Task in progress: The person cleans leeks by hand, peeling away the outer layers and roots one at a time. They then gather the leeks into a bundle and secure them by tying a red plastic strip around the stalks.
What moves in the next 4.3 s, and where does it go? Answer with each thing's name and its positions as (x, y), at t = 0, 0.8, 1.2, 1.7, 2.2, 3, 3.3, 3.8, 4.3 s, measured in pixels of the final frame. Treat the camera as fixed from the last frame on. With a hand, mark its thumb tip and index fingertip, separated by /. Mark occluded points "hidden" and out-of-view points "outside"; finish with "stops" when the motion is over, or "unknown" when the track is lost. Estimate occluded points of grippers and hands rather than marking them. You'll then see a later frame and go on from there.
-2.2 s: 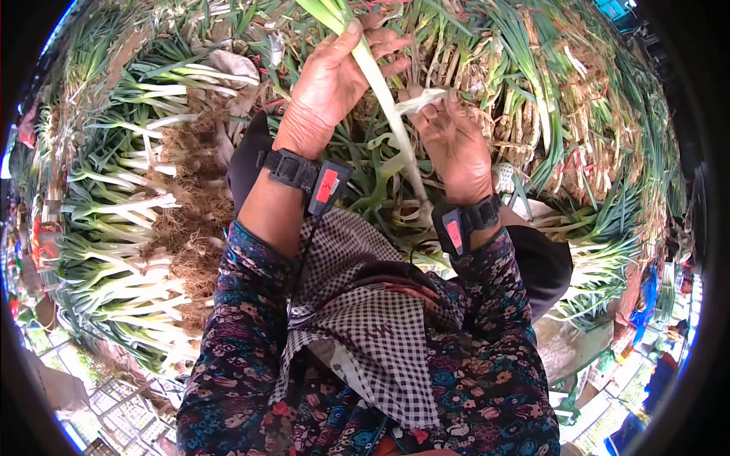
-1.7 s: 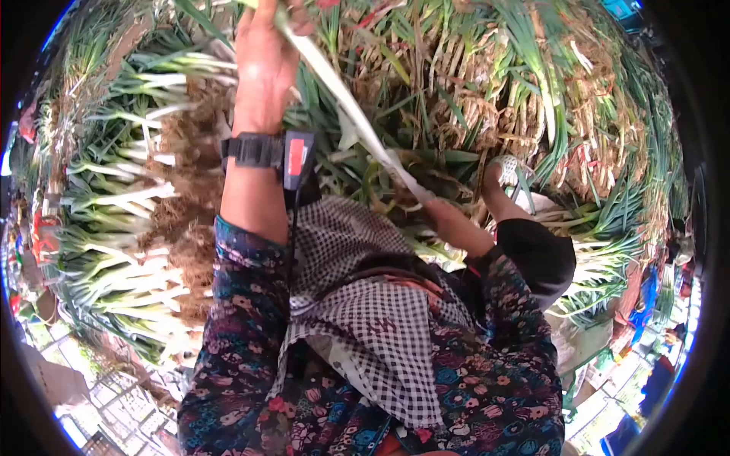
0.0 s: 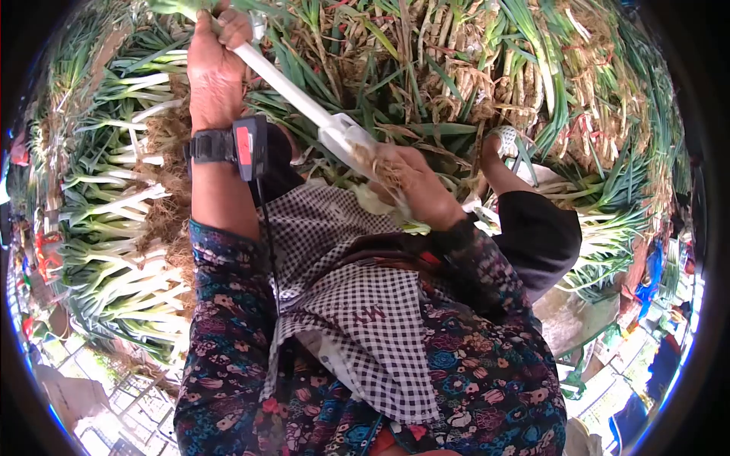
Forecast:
thick leek with white stalk: (271, 75) (374, 44) (662, 223) (590, 179) hidden hidden hidden hidden hidden
slender leek with long green leaves: hidden hidden hidden (318, 39) (323, 32) (414, 61) (407, 68) (429, 119) (418, 118)
left hand: (202, 10)/(226, 3) (415, 49)/(417, 32) (393, 89)/(390, 96) (329, 87)/(327, 89) (353, 72)/(351, 74) (403, 98)/(394, 98) (394, 36)/(395, 35) (417, 72)/(423, 62) (399, 67)/(415, 60)
right hand: (374, 185)/(365, 155) (384, 153)/(390, 142) (614, 245)/(622, 233) (593, 194)/(591, 191) (510, 127)/(505, 126) (426, 100)/(426, 93) (428, 117)/(432, 96) (439, 120)/(419, 104) (423, 135)/(408, 124)

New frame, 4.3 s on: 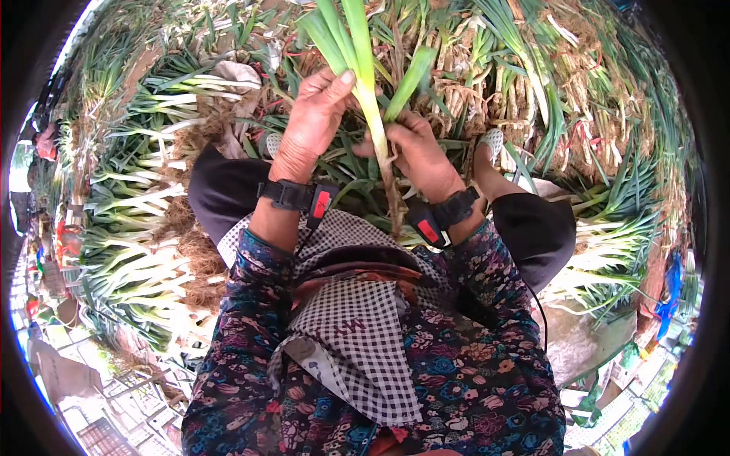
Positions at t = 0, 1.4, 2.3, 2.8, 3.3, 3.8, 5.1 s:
slender leek with long green leaves: (372, 112) (376, 107) (328, 71) (318, 62) (331, 73) (334, 74) (334, 67)
left hand: (345, 71)/(361, 66) (354, 60)/(359, 56) (319, 44)/(325, 45) (317, 41)/(322, 41) (316, 41)/(326, 36) (315, 40)/(325, 33) (305, 41)/(320, 35)
right hand: (383, 128)/(371, 121) (407, 102)/(416, 101) (352, 108)/(358, 108) (352, 101)/(355, 103) (355, 93)/(355, 96) (369, 90)/(366, 93) (348, 122)/(346, 115)

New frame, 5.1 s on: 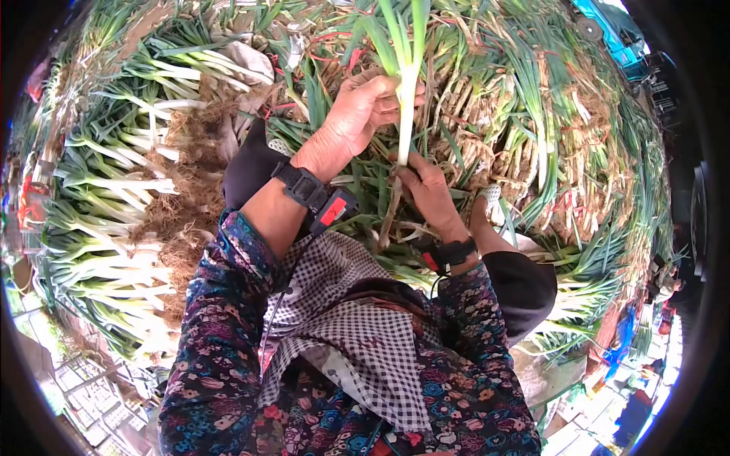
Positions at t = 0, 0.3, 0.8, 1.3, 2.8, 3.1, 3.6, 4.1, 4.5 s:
slender leek with long green leaves: (407, 114) (412, 116) (439, 103) (407, 111) (412, 126) (407, 125) (401, 122) (383, 119) (393, 123)
left hand: (394, 77)/(408, 74) (399, 73)/(411, 71) (420, 132)/(412, 122) (404, 76)/(411, 71) (404, 81)/(421, 76) (404, 81)/(426, 76) (395, 75)/(422, 75) (371, 57)/(398, 65) (381, 63)/(404, 66)
right hand: (398, 172)/(396, 163) (404, 168)/(408, 162) (424, 156)/(421, 147) (415, 144)/(422, 135) (421, 128)/(425, 122) (415, 129)/(423, 124) (423, 145)/(428, 144) (405, 191)/(397, 181) (397, 150)/(399, 147)

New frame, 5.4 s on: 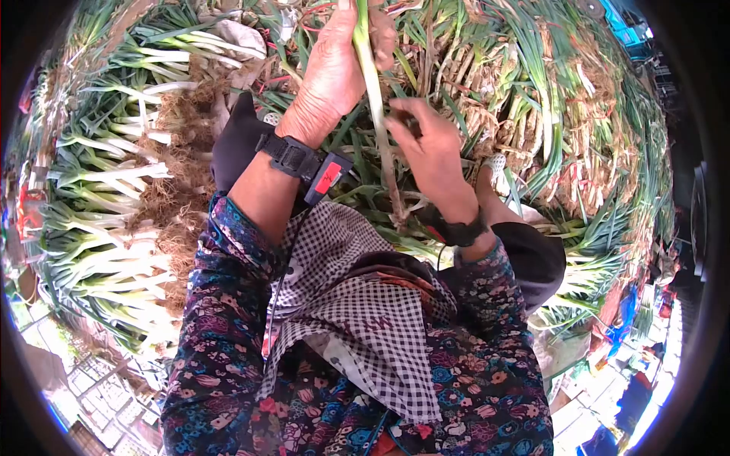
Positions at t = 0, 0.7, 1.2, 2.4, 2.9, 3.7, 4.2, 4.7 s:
slender leek with long green leaves: (372, 82) (376, 81) (382, 81) (377, 78) (364, 85) (368, 80) (360, 77) (353, 81)
left hand: outside/(386, 1) (343, 0)/(397, 8) (366, 9)/(408, 13) (361, 12)/(393, 12) outside/(375, 3) (333, 5)/(369, 4) outside/(360, 7) outside/(341, 8)
right hand: (389, 128)/(397, 112) (381, 113)/(391, 96) (391, 105)/(404, 98) (388, 92)/(392, 92) (411, 123)/(414, 114) (376, 109)/(381, 104) (404, 108)/(394, 109) (407, 154)/(406, 145)

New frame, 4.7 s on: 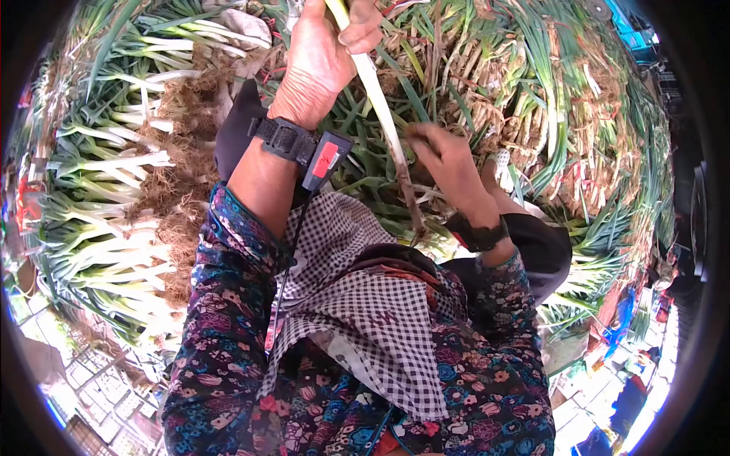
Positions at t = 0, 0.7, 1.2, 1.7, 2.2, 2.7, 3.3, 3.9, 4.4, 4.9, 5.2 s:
slender leek with long green leaves: (366, 68) (377, 73) (346, 55) (369, 70) (346, 76) (355, 73) (346, 78) (351, 77) (355, 76) (372, 86) (350, 77)
left hand: outside outside outside outside/(382, 7) outside outside outside outside outside outside outside
right hand: (417, 145)/(415, 136) (398, 113)/(392, 114) (430, 161)/(429, 160) (386, 109)/(379, 100) (410, 106)/(399, 110) (386, 133)/(391, 122) (418, 116)/(404, 119) (386, 154)/(400, 140) (386, 148)/(399, 137) (390, 153)/(389, 152) (402, 215)/(403, 212)

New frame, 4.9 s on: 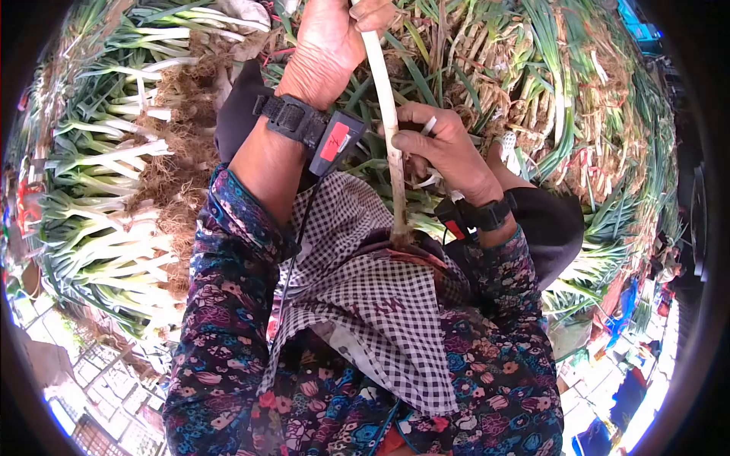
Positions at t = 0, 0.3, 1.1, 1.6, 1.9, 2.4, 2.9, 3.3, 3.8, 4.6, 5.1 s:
slender leek with long green leaves: (378, 63) (353, 54) (347, 1) outside (407, 14) (406, 42) (416, 26) (402, 33) (382, 38) (455, 45) (442, 47)
left hand: outside outside outside (425, 6)/(421, 0) (443, 41)/(442, 39) (462, 91)/(468, 86) (449, 53)/(459, 47) (427, 36)/(432, 44) outside/(381, 0) outside outside
right hand: (397, 133)/(396, 133) (409, 199)/(410, 195) (418, 80)/(431, 67) (455, 87)/(457, 85) (477, 91)/(471, 92) (490, 153)/(489, 150) (514, 126)/(513, 118) (468, 101)/(471, 106) (429, 181)/(439, 166) (455, 176)/(463, 158) (493, 265)/(511, 246)

